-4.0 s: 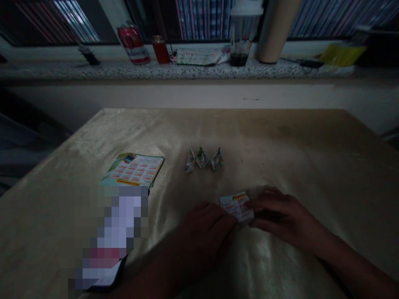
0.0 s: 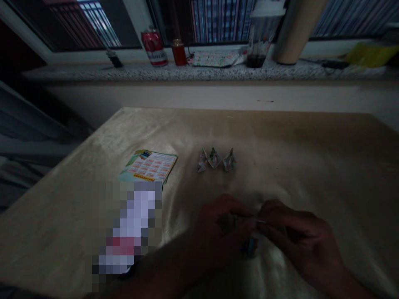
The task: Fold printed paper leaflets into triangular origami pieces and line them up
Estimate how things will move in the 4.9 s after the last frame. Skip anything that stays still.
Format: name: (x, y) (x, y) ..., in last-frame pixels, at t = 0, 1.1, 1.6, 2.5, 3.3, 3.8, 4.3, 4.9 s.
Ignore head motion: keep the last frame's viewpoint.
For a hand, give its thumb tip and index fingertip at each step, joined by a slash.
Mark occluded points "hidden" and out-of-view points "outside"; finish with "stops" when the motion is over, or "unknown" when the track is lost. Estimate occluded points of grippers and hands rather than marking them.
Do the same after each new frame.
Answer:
small folded printed leaflet: (251, 236) (249, 241) (250, 236) (260, 227) (257, 218) (256, 218) (250, 218) (245, 213)
left hand: (251, 222)/(251, 222) (249, 214)/(246, 227) (244, 207)/(243, 219) (244, 216)/(241, 225) (247, 222)/(246, 212) (244, 228)/(246, 224) (236, 216)/(237, 214) (234, 220)/(241, 205)
right hand: (258, 226)/(258, 235) (252, 226)/(256, 241) (254, 226)/(262, 242) (265, 214)/(266, 227) (267, 202)/(264, 194) (261, 217)/(257, 214) (260, 241)/(259, 234) (252, 237)/(247, 239)

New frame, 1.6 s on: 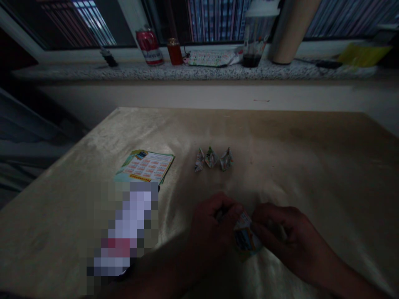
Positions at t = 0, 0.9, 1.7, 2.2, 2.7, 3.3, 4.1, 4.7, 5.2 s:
small folded printed leaflet: (247, 234) (256, 225) (253, 216) (253, 216) (247, 217) (242, 212) (241, 211) (241, 207) (240, 207)
left hand: (241, 205)/(239, 218) (241, 215)/(238, 223) (244, 221)/(243, 211) (240, 226)/(243, 222) (233, 214)/(234, 213) (231, 219)/(238, 204) (236, 217)/(233, 219) (236, 215)/(231, 216) (234, 216)/(230, 216)
right hand: (251, 224)/(258, 240) (261, 212)/(262, 225) (263, 200)/(260, 192) (258, 215)/(254, 212) (256, 239)/(255, 231) (248, 235)/(244, 237) (247, 211)/(247, 219) (246, 209)/(248, 217) (245, 210)/(247, 214)

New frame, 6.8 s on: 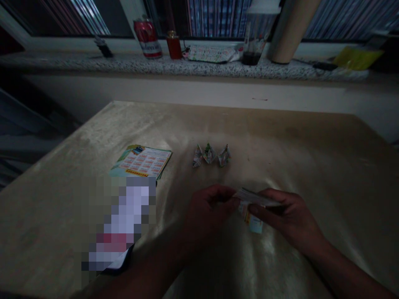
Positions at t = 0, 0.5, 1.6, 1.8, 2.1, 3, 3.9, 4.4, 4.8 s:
small folded printed leaflet: (253, 207) (252, 207) (255, 202) (255, 201) (257, 200) (253, 197) (265, 224) (263, 213) (262, 205)
left hand: (240, 202)/(239, 197) (246, 205)/(243, 202) (246, 204)/(245, 206) (246, 204)/(244, 207) (242, 200)/(241, 200) (243, 200)/(243, 207) (248, 218)/(246, 223) (252, 210)/(249, 217) (245, 204)/(242, 214)
right hand: (249, 208)/(248, 208) (248, 207)/(245, 211) (246, 210)/(257, 225) (245, 212)/(255, 227) (246, 208)/(240, 205) (244, 206)/(238, 204) (259, 214)/(258, 219) (261, 200)/(258, 206) (248, 204)/(252, 183)

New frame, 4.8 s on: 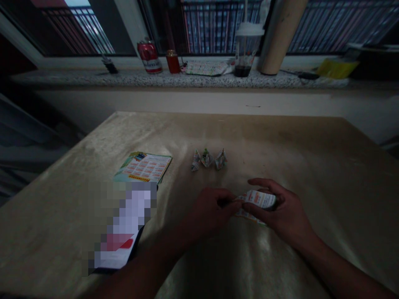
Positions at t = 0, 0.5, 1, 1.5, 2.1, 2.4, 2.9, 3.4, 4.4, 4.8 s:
small folded printed leaflet: (257, 204) (257, 206) (254, 206) (248, 207) (235, 211) (234, 206) (235, 205) (234, 205) (239, 208) (238, 208)
left hand: (241, 204)/(238, 214) (243, 207)/(242, 210) (244, 218)/(244, 200) (232, 200)/(235, 192) (229, 209)/(232, 210) (227, 215)/(232, 210) (226, 215)/(232, 211) (228, 216)/(232, 211) (228, 215)/(232, 209) (226, 214)/(228, 206)
right hand: (244, 204)/(247, 184) (244, 207)/(245, 183) (248, 200)/(247, 197) (255, 221)/(249, 218) (239, 231)/(238, 230) (239, 227)/(233, 225) (241, 211)/(241, 216) (242, 211)/(245, 219) (262, 222)/(262, 214) (239, 203)/(226, 189)

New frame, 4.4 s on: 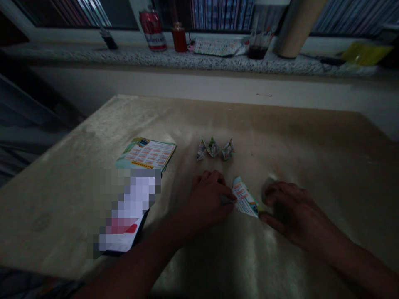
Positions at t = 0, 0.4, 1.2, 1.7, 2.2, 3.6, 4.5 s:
small folded printed leaflet: (244, 199) (242, 200) (245, 194) (244, 202) (247, 197) (253, 197) (242, 195)
left hand: (232, 205)/(236, 201) (230, 205)/(232, 197) (241, 195)/(242, 197) (246, 204)/(247, 208) (244, 200)/(246, 206) (244, 193)/(243, 197) (233, 193)/(229, 200)
right hand: (266, 214)/(267, 207) (244, 195)/(232, 181) (254, 195)/(253, 188) (248, 197)/(255, 201) (259, 188)/(263, 191) (246, 198)/(246, 199) (254, 200)/(247, 201)

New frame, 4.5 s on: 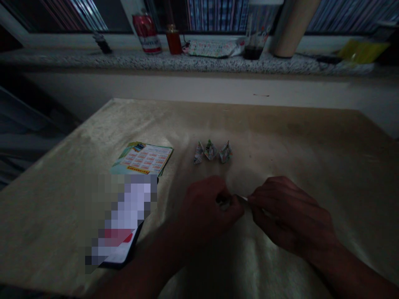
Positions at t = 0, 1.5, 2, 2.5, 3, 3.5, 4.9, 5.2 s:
small folded printed leaflet: (241, 199) (252, 201) (241, 221) (243, 215) (248, 202) (251, 207) (251, 200) (249, 214)
left hand: (231, 197)/(227, 205) (247, 203)/(249, 202) (247, 204)/(242, 210) (237, 192)/(234, 201) (240, 199)/(239, 204) (240, 205)/(240, 211) (226, 192)/(228, 195) (236, 224)/(241, 211)
right hand: (253, 205)/(245, 207) (244, 205)/(243, 193) (245, 219)/(257, 230) (262, 207)/(270, 211) (248, 198)/(247, 204) (251, 201)/(251, 208) (265, 192)/(263, 195) (243, 195)/(244, 192)

